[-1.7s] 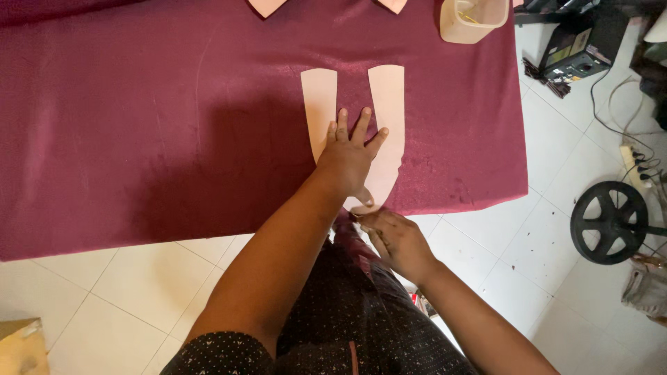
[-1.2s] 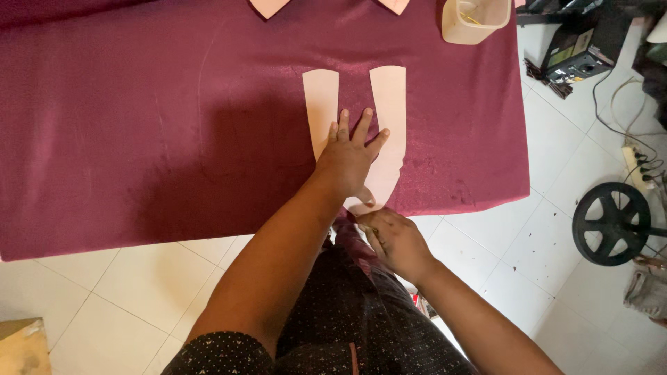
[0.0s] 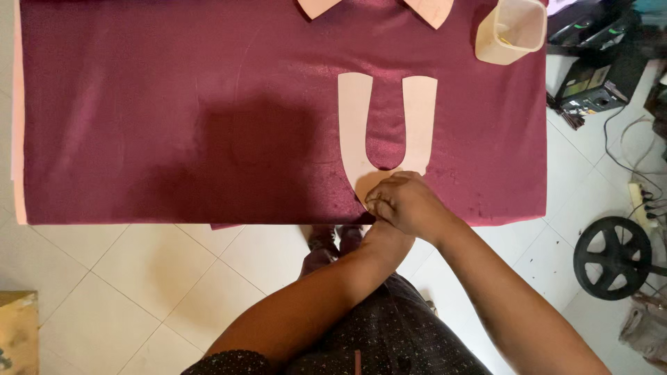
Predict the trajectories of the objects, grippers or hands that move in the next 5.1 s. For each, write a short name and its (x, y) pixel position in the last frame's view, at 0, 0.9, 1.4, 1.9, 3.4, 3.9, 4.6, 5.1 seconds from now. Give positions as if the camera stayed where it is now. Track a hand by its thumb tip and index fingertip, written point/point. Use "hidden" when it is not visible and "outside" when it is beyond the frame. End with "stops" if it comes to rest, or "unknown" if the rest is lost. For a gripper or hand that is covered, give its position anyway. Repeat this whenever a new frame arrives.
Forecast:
pink U-shaped shoe template marked 39: (382, 174) (382, 174) (382, 174) (377, 169) (416, 127) (400, 121) stops
translucent plastic container: (510, 31) (510, 31) (510, 31) (510, 31) (510, 31) (510, 31) (478, 19) outside
thin gold marking pen: (368, 201) (364, 196) (393, 162) (417, 175) (451, 200) (453, 177) (466, 54) (453, 107)
left hand: (397, 243)/(402, 235) (393, 244)/(395, 238) (376, 224)/(382, 198) (356, 163)/(345, 150) (368, 118)/(373, 93) (381, 92)/(374, 64) (306, 250)/(296, 229) (320, 258)/(309, 237)
right hand: (373, 207)/(370, 202) (369, 204)/(369, 200) (401, 159)/(392, 154) (414, 185)/(405, 170) (439, 201)/(438, 200) (441, 173)/(441, 183) (456, 59)/(451, 59) outside

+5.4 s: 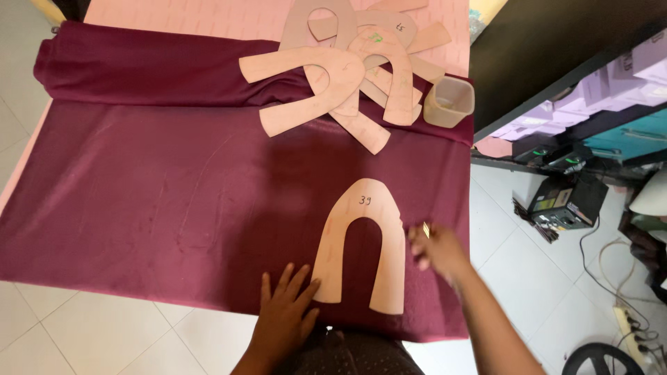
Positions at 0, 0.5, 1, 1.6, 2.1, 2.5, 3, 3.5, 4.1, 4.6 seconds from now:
pink U-shaped shoe template marked 39: (364, 210) (371, 187) (372, 162) (366, 161) (369, 162) (370, 164) (366, 165) (367, 166) (365, 172) (366, 172)
thin gold marking pen: (426, 230) (421, 251) (418, 216) (416, 220) (420, 224) (425, 225) (419, 227) (419, 230) (420, 243) (431, 246)
left hand: (315, 312)/(315, 281) (325, 279)/(319, 244) (329, 240)/(321, 211) (321, 235)/(321, 211) (302, 236)/(311, 213) (334, 237)/(327, 211) (329, 241)/(323, 215) (327, 242)/(321, 217) (325, 255)/(320, 230) (326, 256)/(327, 235)
right hand: (416, 228)/(414, 231) (401, 250)/(408, 248) (407, 218)/(417, 210) (403, 224)/(413, 210) (405, 228)/(418, 212) (409, 229)/(422, 213) (404, 231)/(417, 214) (405, 236)/(416, 217) (406, 248)/(416, 227) (415, 252)/(425, 232)

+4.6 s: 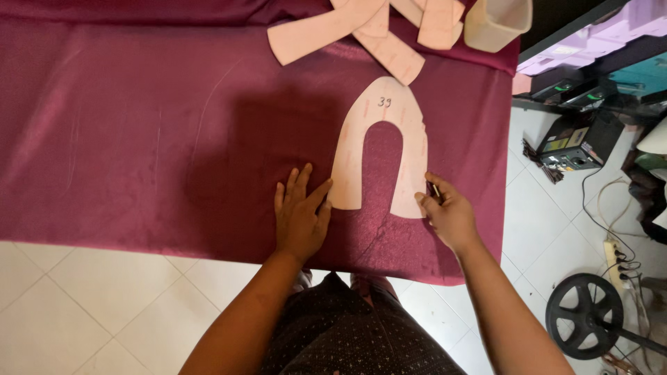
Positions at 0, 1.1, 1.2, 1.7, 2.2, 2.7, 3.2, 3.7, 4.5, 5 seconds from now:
thin gold marking pen: (434, 192) (454, 192) (451, 193) (443, 196) (439, 199) (438, 198) (435, 195) (429, 189) (354, 179) (370, 141)
left hand: (329, 204)/(330, 182) (354, 210)/(342, 183) (351, 211)/(340, 183) (343, 212)/(331, 183) (341, 212)/(330, 184) (340, 213)/(328, 184) (336, 207)/(326, 183) (402, 204)/(374, 166) (423, 212)/(418, 192) (440, 199)/(416, 182)
right hand: (418, 198)/(428, 177) (436, 196)/(445, 177) (433, 197)/(441, 178) (424, 201)/(437, 179) (419, 203)/(434, 180) (418, 202)/(432, 177) (417, 200)/(430, 176) (417, 199)/(431, 173) (359, 172)/(356, 172) (374, 146)/(373, 150)

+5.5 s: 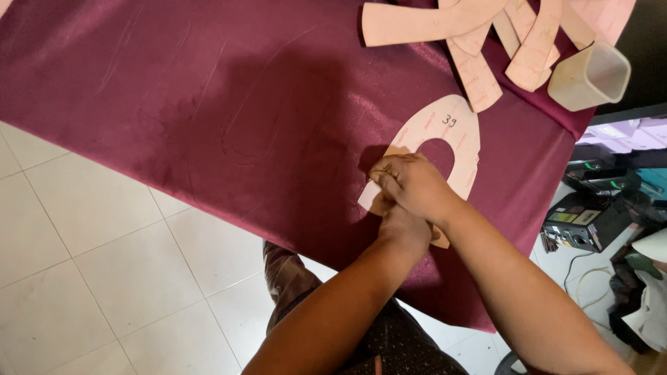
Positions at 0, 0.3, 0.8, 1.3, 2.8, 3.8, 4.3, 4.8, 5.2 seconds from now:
thin gold marking pen: (371, 175) (399, 150) (400, 132) (442, 104) (449, 121) (442, 154) (436, 165) (426, 195) (434, 171)
left hand: (428, 246)/(424, 202) (424, 239)/(424, 183) (402, 241)/(435, 181) (390, 237)/(435, 188) (400, 246)/(424, 187) (390, 242)/(413, 182) (386, 240)/(409, 180) (384, 237)/(407, 177) (382, 236)/(405, 177)
right hand: (382, 171)/(380, 172) (395, 146)/(393, 149) (414, 125)/(412, 124) (440, 104)/(442, 104) (463, 120)/(456, 124) (455, 153)/(446, 153) (447, 168)/(440, 169) (434, 198)/(429, 202) (443, 174)/(437, 175)

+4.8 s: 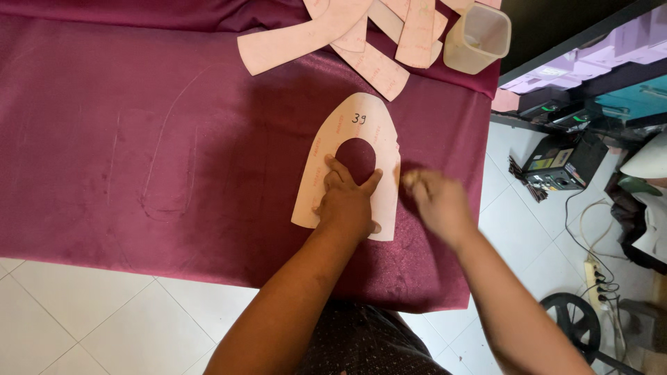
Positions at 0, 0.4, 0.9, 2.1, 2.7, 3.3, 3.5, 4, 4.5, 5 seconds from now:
thin gold marking pen: (406, 181) (405, 156) (398, 211) (402, 232) (380, 227) (380, 225) (386, 212) (399, 216) (392, 180) (403, 165)
left hand: (376, 234)/(382, 170) (374, 234)/(379, 170) (373, 230)/(377, 165) (366, 213)/(383, 159) (373, 213)/(384, 159) (368, 201)/(387, 161) (366, 194)/(388, 161) (374, 204)/(371, 153) (380, 227)/(352, 175) (384, 224)/(378, 178)
right hand: (414, 182)/(411, 186) (413, 157)/(409, 159) (410, 228)/(407, 223) (402, 237)/(402, 232) (395, 235)/(391, 230) (385, 227)/(385, 222) (388, 217)/(390, 215) (398, 217)/(395, 216) (396, 182)/(400, 181) (402, 162)/(404, 163)

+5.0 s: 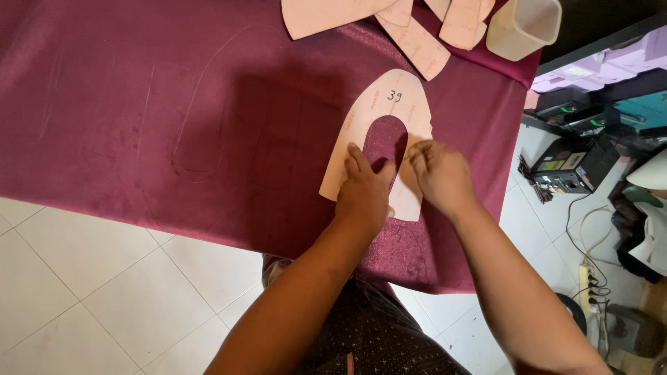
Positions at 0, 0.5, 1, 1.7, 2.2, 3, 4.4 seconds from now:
thin gold marking pen: (413, 154) (418, 137) (402, 120) (382, 127) (377, 135) (366, 207) (348, 212)
left hand: (388, 211)/(387, 166) (387, 217)/(404, 174) (390, 221)/(406, 177) (389, 223)/(405, 179) (347, 187)/(359, 162) (340, 205)/(356, 176) (338, 194)/(360, 171)
right hand: (413, 151)/(414, 152) (422, 128)/(424, 130) (415, 113)/(411, 115) (392, 124)/(390, 123) (385, 145)/(381, 143) (376, 208)/(370, 211) (353, 215)/(353, 215)

